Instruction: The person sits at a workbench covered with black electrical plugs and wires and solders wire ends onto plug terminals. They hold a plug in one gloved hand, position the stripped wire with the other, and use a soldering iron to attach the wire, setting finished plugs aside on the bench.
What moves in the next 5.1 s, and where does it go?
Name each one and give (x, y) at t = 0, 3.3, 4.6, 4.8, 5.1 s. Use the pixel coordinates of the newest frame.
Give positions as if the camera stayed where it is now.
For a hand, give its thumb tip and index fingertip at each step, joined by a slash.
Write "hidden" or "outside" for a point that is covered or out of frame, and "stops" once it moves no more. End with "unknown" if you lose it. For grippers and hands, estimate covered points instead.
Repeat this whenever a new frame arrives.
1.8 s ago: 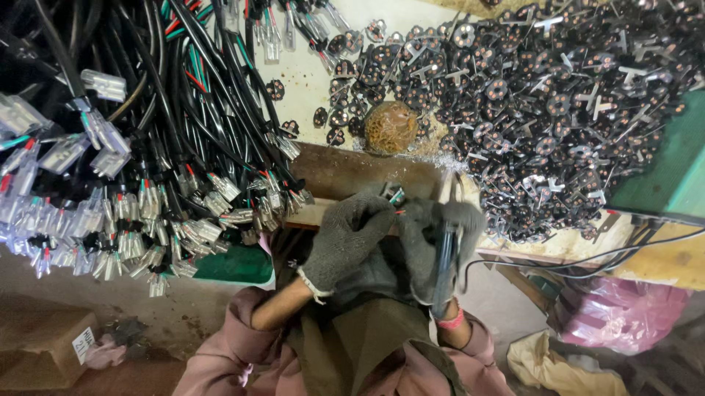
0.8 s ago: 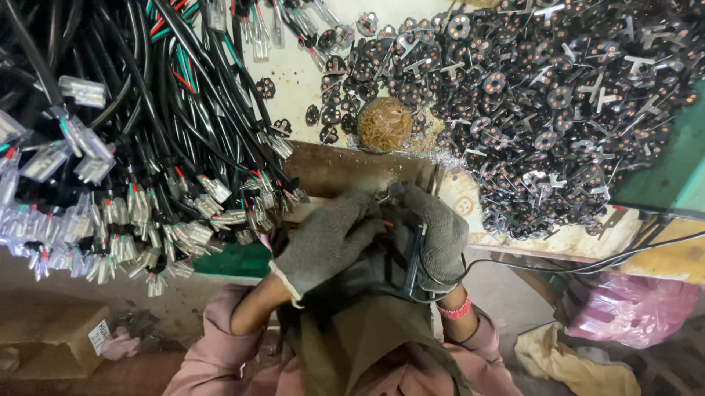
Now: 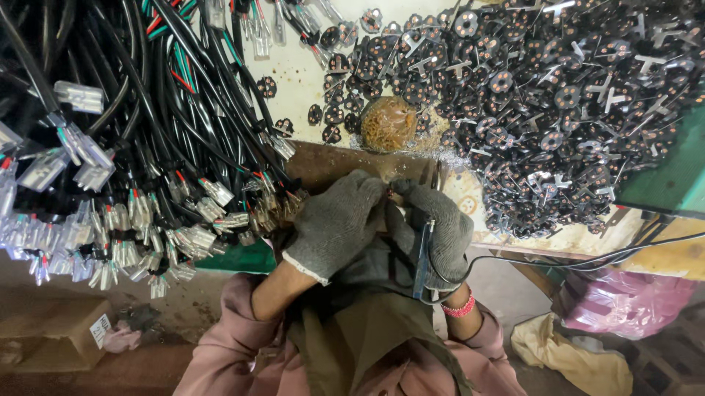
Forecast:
blue-handled soldering iron: (423, 255) (436, 265) (473, 257) (479, 255) (469, 271)
left hand: (381, 203)/(377, 193) (386, 212)/(383, 196) (376, 190)/(370, 190) (377, 190)/(369, 190) (390, 203)/(384, 197)
right hand: (393, 203)/(402, 188) (403, 244)/(415, 224) (409, 219)/(402, 193) (446, 217)/(451, 193) (441, 226)/(450, 209)

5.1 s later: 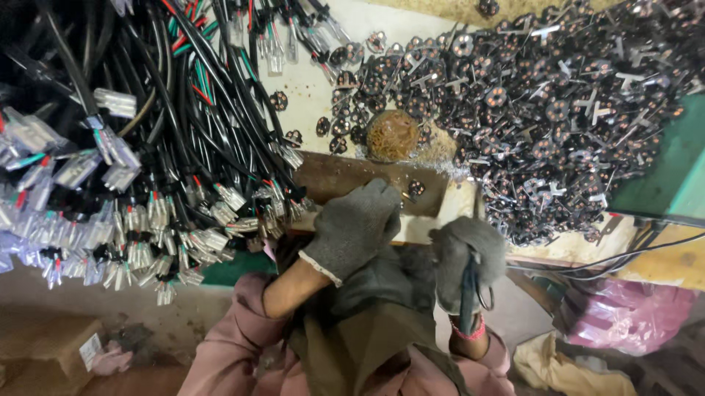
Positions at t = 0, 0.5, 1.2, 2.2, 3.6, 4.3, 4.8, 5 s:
blue-handled soldering iron: (469, 282) (429, 258) (461, 242) (438, 273) (458, 260) (441, 280) (458, 269) (465, 262)
black cable with red and green wires: hidden (379, 213) outside hidden hidden hidden hidden hidden
black cable with red and green wires: hidden hidden hidden (392, 163) (398, 228) (384, 226) (388, 221) (366, 216)
left hand: (391, 215)/(385, 210) (362, 235)/(364, 210) (270, 169)/(256, 129) (422, 257)/(431, 229) (391, 241)/(390, 224) (380, 237)/(381, 225) (394, 237)/(391, 228) (385, 223)/(378, 216)
right hand: (441, 237)/(449, 221) (407, 213)/(426, 196) (437, 203)/(455, 194) (402, 237)/(411, 222) (410, 236)/(410, 224) (400, 244)/(419, 218) (412, 236)/(430, 219) (417, 231)/(438, 213)

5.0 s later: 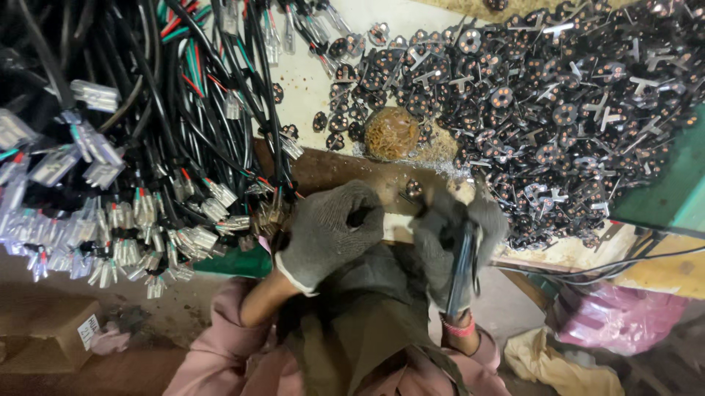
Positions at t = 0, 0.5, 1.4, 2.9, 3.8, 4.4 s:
blue-handled soldering iron: (463, 262) (473, 269) (457, 271) (443, 270) stops
round black plug terminal: (413, 189) (413, 189) (413, 189) (398, 197) stops
black cable with red and green wires: (363, 212) (359, 193) hidden hidden hidden hidden
left hand: (383, 221)/(375, 213) (368, 195)/(357, 192) (384, 206)/(379, 201) (397, 214)/(394, 204) stops
right hand: (415, 229)/(437, 211) (433, 210)/(465, 206) (421, 238)/(448, 221) (417, 247)/(427, 233) stops

